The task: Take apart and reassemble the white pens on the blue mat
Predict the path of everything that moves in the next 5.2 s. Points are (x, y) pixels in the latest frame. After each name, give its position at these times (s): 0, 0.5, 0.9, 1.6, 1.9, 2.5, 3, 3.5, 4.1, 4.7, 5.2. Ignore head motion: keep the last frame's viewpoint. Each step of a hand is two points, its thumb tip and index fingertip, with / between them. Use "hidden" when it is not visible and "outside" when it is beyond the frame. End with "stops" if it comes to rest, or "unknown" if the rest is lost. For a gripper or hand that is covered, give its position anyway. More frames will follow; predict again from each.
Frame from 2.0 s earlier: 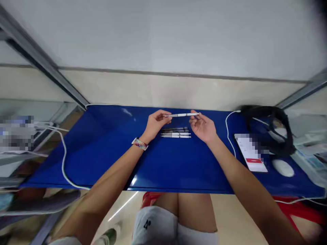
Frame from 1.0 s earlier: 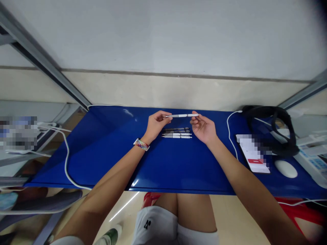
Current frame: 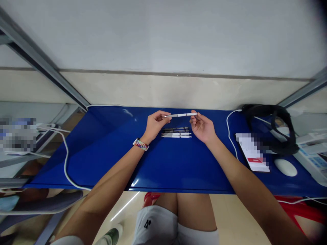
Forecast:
white pen with grey grip: (180, 115) (181, 115) (181, 115) (183, 115) (182, 116) (182, 115) (182, 116) (181, 115) (181, 116) (179, 115) (178, 123)
left hand: (172, 118)/(170, 115) (173, 118)/(170, 115) (173, 118)/(170, 115) (174, 119)/(171, 116) (174, 120)/(171, 117) (173, 119)/(171, 116) (174, 119)/(171, 116) (174, 119)/(171, 116) (174, 119)/(170, 116) (171, 118)/(168, 115) (171, 123)/(171, 126)
right hand: (196, 113)/(194, 110) (197, 113)/(194, 111) (197, 113)/(195, 112) (198, 113)/(196, 112) (198, 112)/(196, 112) (199, 112)/(194, 111) (197, 112)/(195, 112) (198, 111)/(196, 112) (197, 112)/(196, 112) (196, 112)/(192, 111) (185, 123)/(183, 120)

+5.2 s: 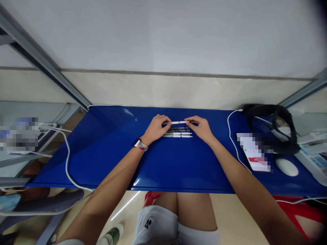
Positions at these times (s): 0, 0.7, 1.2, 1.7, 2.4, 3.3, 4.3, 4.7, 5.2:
white pen with grey grip: (178, 136) (178, 136) (178, 136) (178, 136) (176, 138) (180, 125) (178, 120) stops
left hand: (172, 123)/(172, 126) (171, 127)/(172, 128) (170, 126)/(172, 128) (170, 124)/(172, 127) (167, 119)/(169, 123) (175, 123)/(174, 125) (169, 114)/(167, 123) (169, 115)/(169, 121) (169, 115)/(171, 116)
right hand: (186, 123)/(184, 120) (186, 124)/(184, 126) (188, 125)/(185, 127) (188, 125)/(186, 125) (177, 139)/(177, 141) (183, 127)/(184, 127) (186, 121)/(187, 119) stops

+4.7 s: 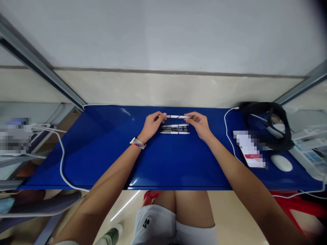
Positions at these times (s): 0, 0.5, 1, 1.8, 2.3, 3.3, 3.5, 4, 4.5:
white pen with grey grip: (176, 117) (176, 117) (175, 116) (180, 114) (183, 113) (182, 114) (182, 113) (182, 114) (177, 118)
left hand: (166, 114)/(166, 120) (166, 114)/(168, 115) (168, 118)/(168, 115) (165, 115)/(165, 113) (164, 115)/(164, 113) (163, 113)/(163, 116) (163, 113)/(163, 116) (163, 113)/(162, 118) (166, 116)/(165, 121)
right hand: (184, 119)/(185, 116) (185, 119)/(185, 116) (185, 118)/(185, 115) (191, 115)/(190, 112) (196, 114)/(195, 112) (196, 114)/(195, 112) (195, 114)/(195, 111) (196, 113)/(195, 112) (186, 119)/(185, 116)

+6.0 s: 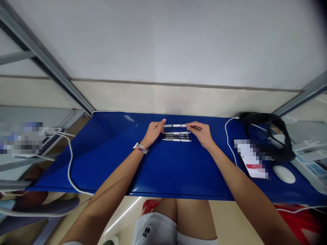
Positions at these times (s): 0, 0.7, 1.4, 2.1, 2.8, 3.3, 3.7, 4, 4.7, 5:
left hand: (166, 119)/(161, 133) (168, 121)/(159, 132) (172, 126)/(169, 127) (171, 122)/(167, 131) (167, 120)/(168, 123) (170, 124)/(167, 117) (169, 123)/(168, 119) (169, 122)/(169, 122) (172, 125)/(171, 124) (171, 122)/(171, 120)
right hand: (186, 128)/(186, 125) (187, 127)/(187, 124) (188, 126)/(187, 123) (187, 128)/(187, 126) (188, 126)/(187, 123) (188, 126)/(188, 123) (189, 126)/(188, 122) (189, 125)/(188, 123) (189, 125)/(188, 122) (195, 122)/(187, 120)

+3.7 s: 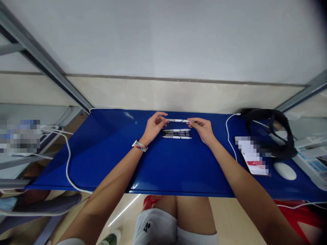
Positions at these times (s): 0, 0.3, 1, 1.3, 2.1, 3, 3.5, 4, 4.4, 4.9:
right hand: (189, 122)/(188, 119) (189, 122)/(188, 119) (189, 122)/(188, 118) (195, 118)/(187, 117) (199, 116)/(190, 117) (196, 118)/(193, 115) stops

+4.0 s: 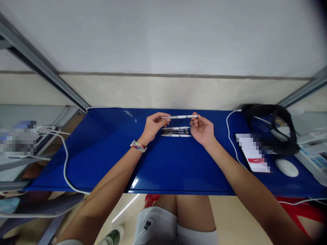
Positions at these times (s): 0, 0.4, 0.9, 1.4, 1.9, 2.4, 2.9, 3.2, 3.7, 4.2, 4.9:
white pen with grey grip: (180, 116) (180, 116) (179, 117) (180, 116) (181, 117) (180, 117) (180, 117) (178, 117) (177, 123) (177, 126) (175, 126)
left hand: (171, 120)/(170, 117) (171, 120)/(169, 116) (170, 119)/(168, 117) (170, 119)/(168, 117) (171, 120)/(169, 117) (170, 120)/(169, 117) (170, 120)/(169, 118) (168, 119)/(167, 116) (168, 123)/(170, 124) (167, 127)/(169, 127) (165, 117)/(169, 120)
right hand: (196, 116)/(195, 113) (196, 115)/(193, 112) (195, 116)/(193, 113) (197, 115)/(193, 112) (196, 116)/(194, 113) (196, 116)/(194, 112) (196, 115)/(194, 114) (190, 117)/(189, 114) (186, 124)/(183, 122) (186, 125)/(182, 126) (188, 121)/(183, 119)

